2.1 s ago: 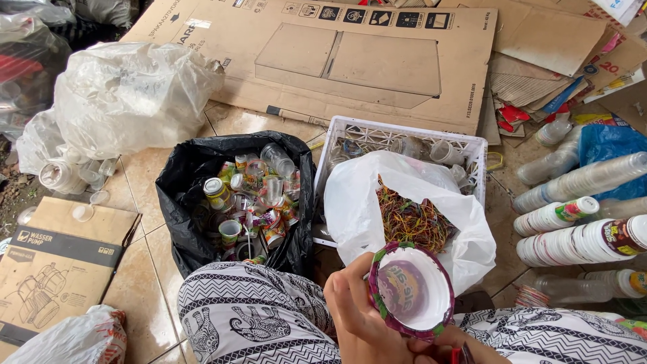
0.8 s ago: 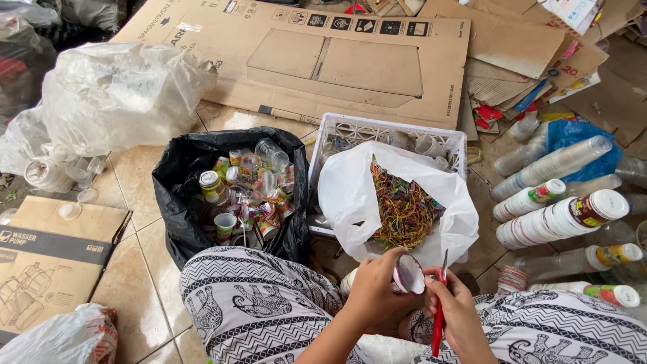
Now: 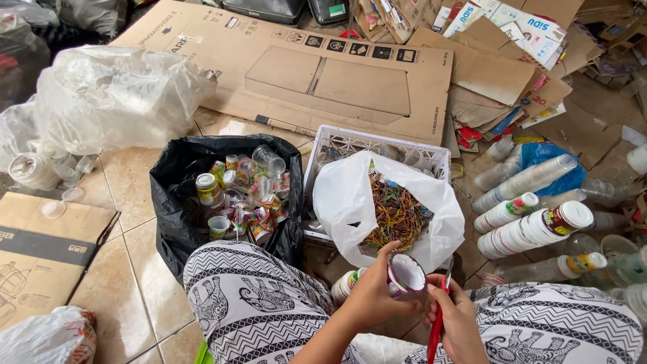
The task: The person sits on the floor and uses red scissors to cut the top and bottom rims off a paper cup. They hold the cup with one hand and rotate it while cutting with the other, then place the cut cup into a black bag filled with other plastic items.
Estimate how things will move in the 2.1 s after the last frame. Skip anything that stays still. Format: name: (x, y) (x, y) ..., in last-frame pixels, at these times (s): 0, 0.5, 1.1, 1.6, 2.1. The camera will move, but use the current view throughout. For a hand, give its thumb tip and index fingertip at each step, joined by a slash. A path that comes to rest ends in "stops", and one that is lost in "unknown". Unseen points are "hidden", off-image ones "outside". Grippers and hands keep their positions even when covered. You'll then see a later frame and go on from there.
purple printed drink cup: (405, 276) (415, 295) (440, 281) (432, 276) (430, 279)
red-handled cutter: (440, 313) (439, 326) (463, 310) (455, 300) (453, 302)
left hand: (415, 308)/(399, 243) (414, 322)/(417, 263) (398, 282)/(384, 277) (421, 288)/(397, 250) (428, 298)/(410, 234)
right hand: (432, 288)/(426, 279) (439, 292)/(435, 287) (469, 287)/(472, 285) (459, 280)/(461, 277) (455, 283)/(455, 279)

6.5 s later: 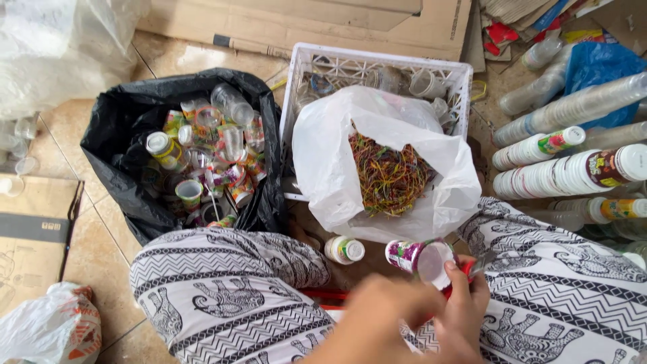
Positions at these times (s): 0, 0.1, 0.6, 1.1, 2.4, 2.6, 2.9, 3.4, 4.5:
purple printed drink cup: (421, 260) (420, 265) (387, 276) (364, 258) (335, 246) (332, 243) (336, 244) (338, 242) (365, 245)
red-handled cutter: (464, 275) (455, 287) (429, 275) (422, 274) (382, 273) (381, 273) (380, 272) (378, 270) (403, 270)
left hand: (428, 311)/(417, 299) (379, 268)/(370, 253) (396, 297)/(390, 247) (375, 268)/(362, 232) (347, 244)/(324, 226) (349, 243)/(320, 224) (348, 241)/(322, 225) (348, 241)/(320, 224) (367, 271)/(353, 217)
right hand: (451, 269)/(453, 262) (443, 271)/(446, 268) (412, 276)/(419, 254) (412, 275)/(407, 258) (368, 274)/(375, 264) (368, 274)/(375, 266) (366, 273)/(373, 264) (365, 271)/(371, 264) (387, 271)/(385, 273)

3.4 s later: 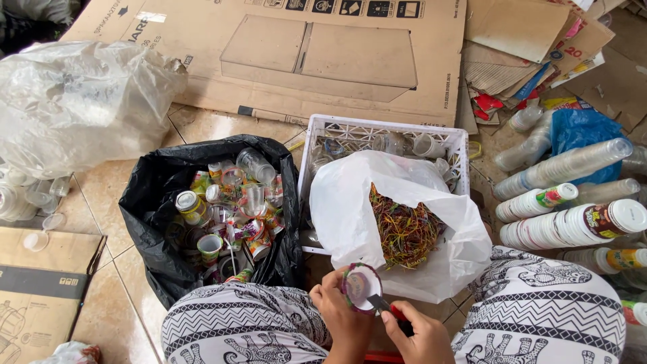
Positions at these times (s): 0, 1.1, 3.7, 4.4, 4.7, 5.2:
purple printed drink cup: (361, 288) (388, 291) (360, 279) (381, 299) (381, 301) (378, 295)
red-handled cutter: (398, 316) (423, 317) (427, 295) (433, 306) stops
left hand: (369, 286)/(344, 270) (390, 317)/(376, 264) (356, 279)/(346, 254) (392, 323)/(382, 265) (391, 323)/(389, 266) (392, 317)/(383, 261)
right hand: (386, 318)/(390, 310) (407, 318)/(405, 319) (427, 300)/(420, 279) (414, 305)/(420, 299) (410, 309)/(415, 301) (409, 304)/(415, 295)

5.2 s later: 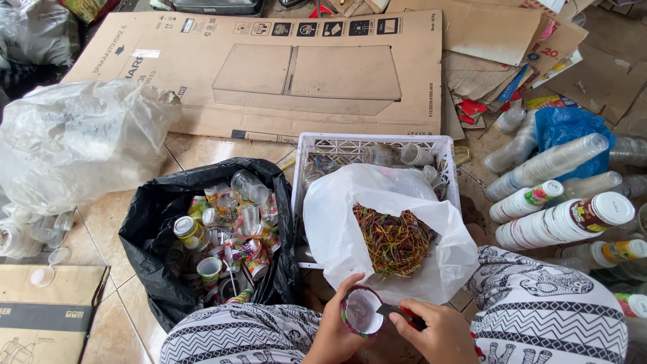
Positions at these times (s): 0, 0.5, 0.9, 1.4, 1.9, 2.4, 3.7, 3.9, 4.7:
purple printed drink cup: (361, 310) (360, 307) (357, 306) (356, 301) (363, 306) (356, 298) (388, 323) (388, 324) (364, 305)
red-handled cutter: (414, 318) (409, 316) (409, 318) (417, 304) (405, 314) (408, 317) (418, 306) (420, 305) (427, 303)
left hand: (376, 332)/(364, 275) (375, 326)/(357, 267) (375, 327)/(356, 265) (375, 321)/(344, 259) (376, 315)/(352, 266) (366, 303)/(334, 264) (399, 340)/(381, 273) (399, 341)/(381, 273) (375, 319)/(357, 269)
right hand: (394, 318)/(402, 308) (390, 315)/(398, 305) (390, 314)/(396, 305) (403, 304)/(393, 297) (385, 311)/(385, 315) (387, 319)/(391, 325) (396, 309)/(395, 304) (397, 303)/(396, 303) (411, 297)/(408, 290)

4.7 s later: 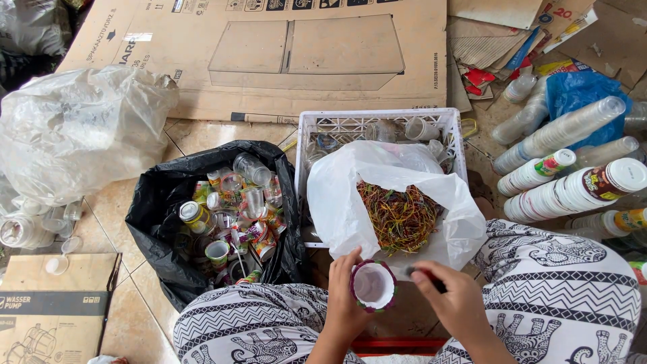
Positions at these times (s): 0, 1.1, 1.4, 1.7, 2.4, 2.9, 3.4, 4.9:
purple printed drink cup: (371, 285) (379, 290) (371, 285) (371, 285) (372, 283) (372, 275) (408, 268) (397, 278)
red-handled cutter: (435, 281) (427, 291) (435, 288) (434, 291) (429, 296) (440, 283) (465, 299) (441, 300)
left hand: (382, 299)/(362, 250) (386, 293)/(377, 260) (378, 292)/(371, 258) (377, 288)/(369, 257) (380, 283)/(366, 258) (385, 282)/(370, 252) (416, 257)/(409, 249) (403, 282)/(400, 253)
right hand: (417, 276)/(414, 270) (398, 285)/(409, 284) (400, 277)/(412, 274) (400, 279)/(411, 277) (398, 283)/(406, 282) (420, 271)/(416, 271) (469, 257)/(446, 266) (420, 286)/(421, 291)

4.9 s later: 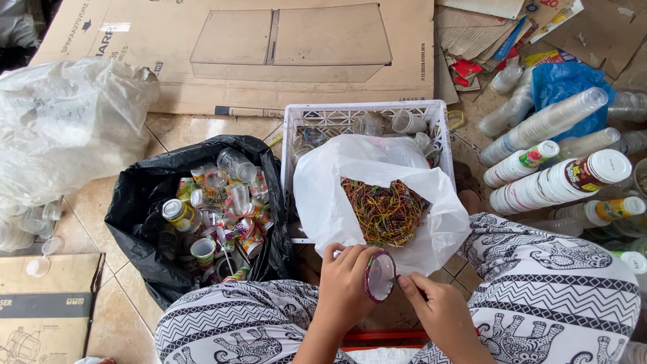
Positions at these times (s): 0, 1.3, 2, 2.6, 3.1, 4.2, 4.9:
purple printed drink cup: (378, 276) (374, 272) (376, 272) (372, 268) (368, 267) stops
left hand: (385, 280)/(381, 251) (387, 270)/(374, 246) (384, 270)/(376, 248) (384, 267)/(370, 244) (375, 268)/(366, 241) (366, 261)/(358, 243) (378, 271)/(362, 245)
right hand: (403, 282)/(405, 287) (396, 279)/(402, 290) (399, 278)/(406, 289) (394, 279)/(400, 291) (413, 269)/(396, 271) (381, 293)/(381, 271) (382, 288)/(387, 266)

